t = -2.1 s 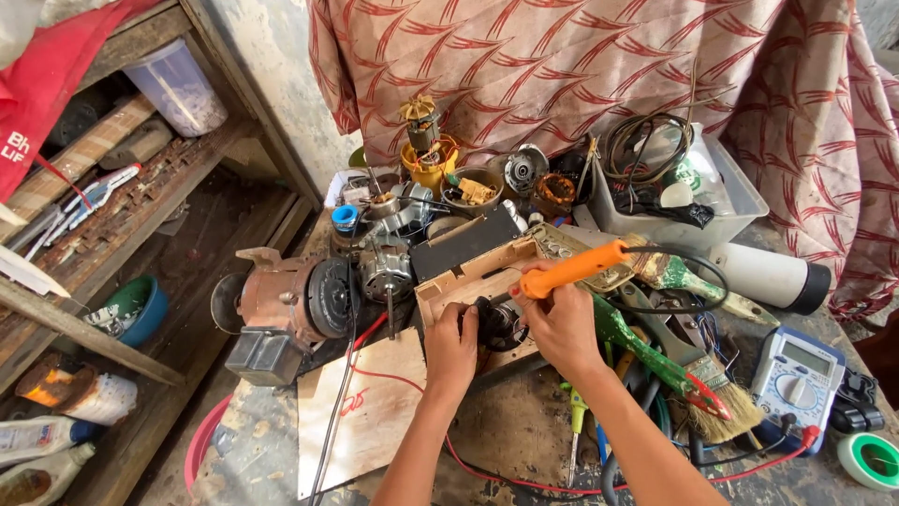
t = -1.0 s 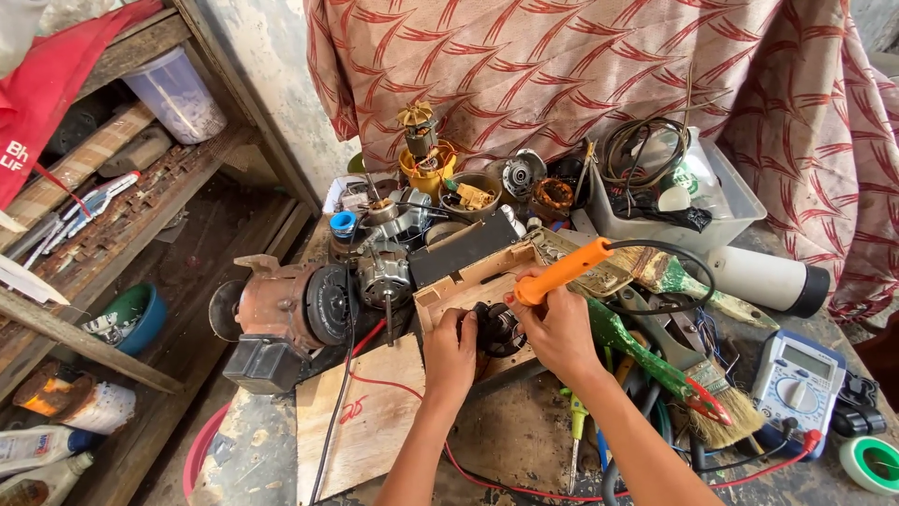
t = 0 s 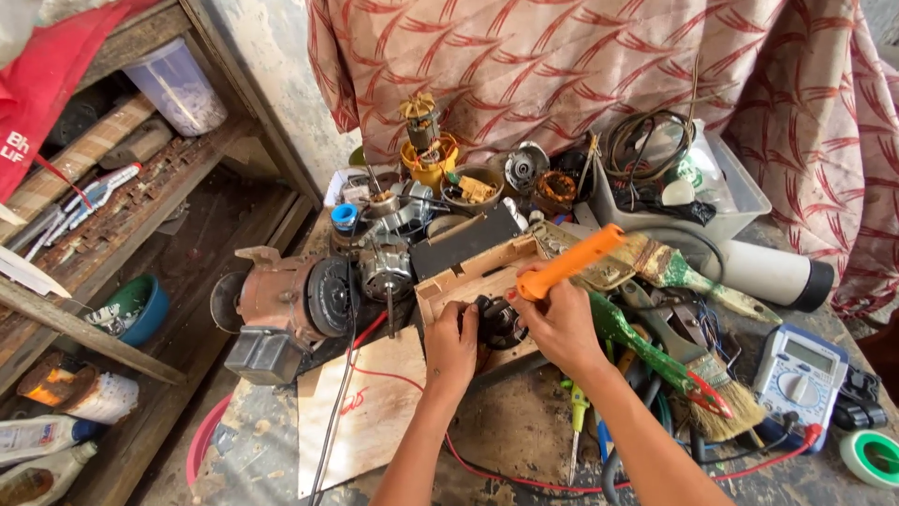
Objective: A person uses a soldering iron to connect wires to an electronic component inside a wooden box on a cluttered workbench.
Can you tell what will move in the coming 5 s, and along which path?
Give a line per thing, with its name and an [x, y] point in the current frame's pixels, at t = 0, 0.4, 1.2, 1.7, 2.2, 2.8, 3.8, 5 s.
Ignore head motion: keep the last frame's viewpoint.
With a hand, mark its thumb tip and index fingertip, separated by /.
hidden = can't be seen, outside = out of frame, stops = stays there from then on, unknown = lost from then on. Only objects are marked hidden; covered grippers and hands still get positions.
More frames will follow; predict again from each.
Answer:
orange soldering iron: [565, 264] [571, 263] [567, 263] [588, 268] [561, 268] [574, 268] [573, 266] [584, 278]
left hand: [468, 303]/[475, 311] [471, 302]/[474, 311] [469, 302]/[475, 311] [468, 303]/[469, 302] [470, 305]/[471, 303] [486, 312]/[468, 295] [472, 307]/[470, 298] [463, 304]/[471, 309]
right hand: [511, 291]/[520, 279] [514, 288]/[524, 288] [512, 288]/[523, 277] [529, 277]/[538, 267] [513, 291]/[522, 278] [518, 283]/[529, 272] stops

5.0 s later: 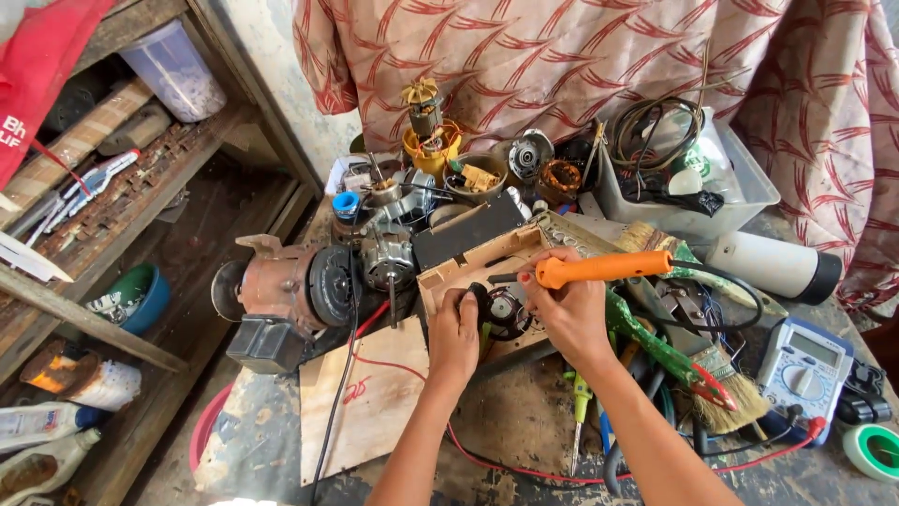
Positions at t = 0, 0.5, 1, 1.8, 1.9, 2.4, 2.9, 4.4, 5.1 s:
right hand: [521, 272]/[533, 266] [513, 283]/[522, 275] [518, 279]/[528, 274] [515, 284]/[522, 276] stops

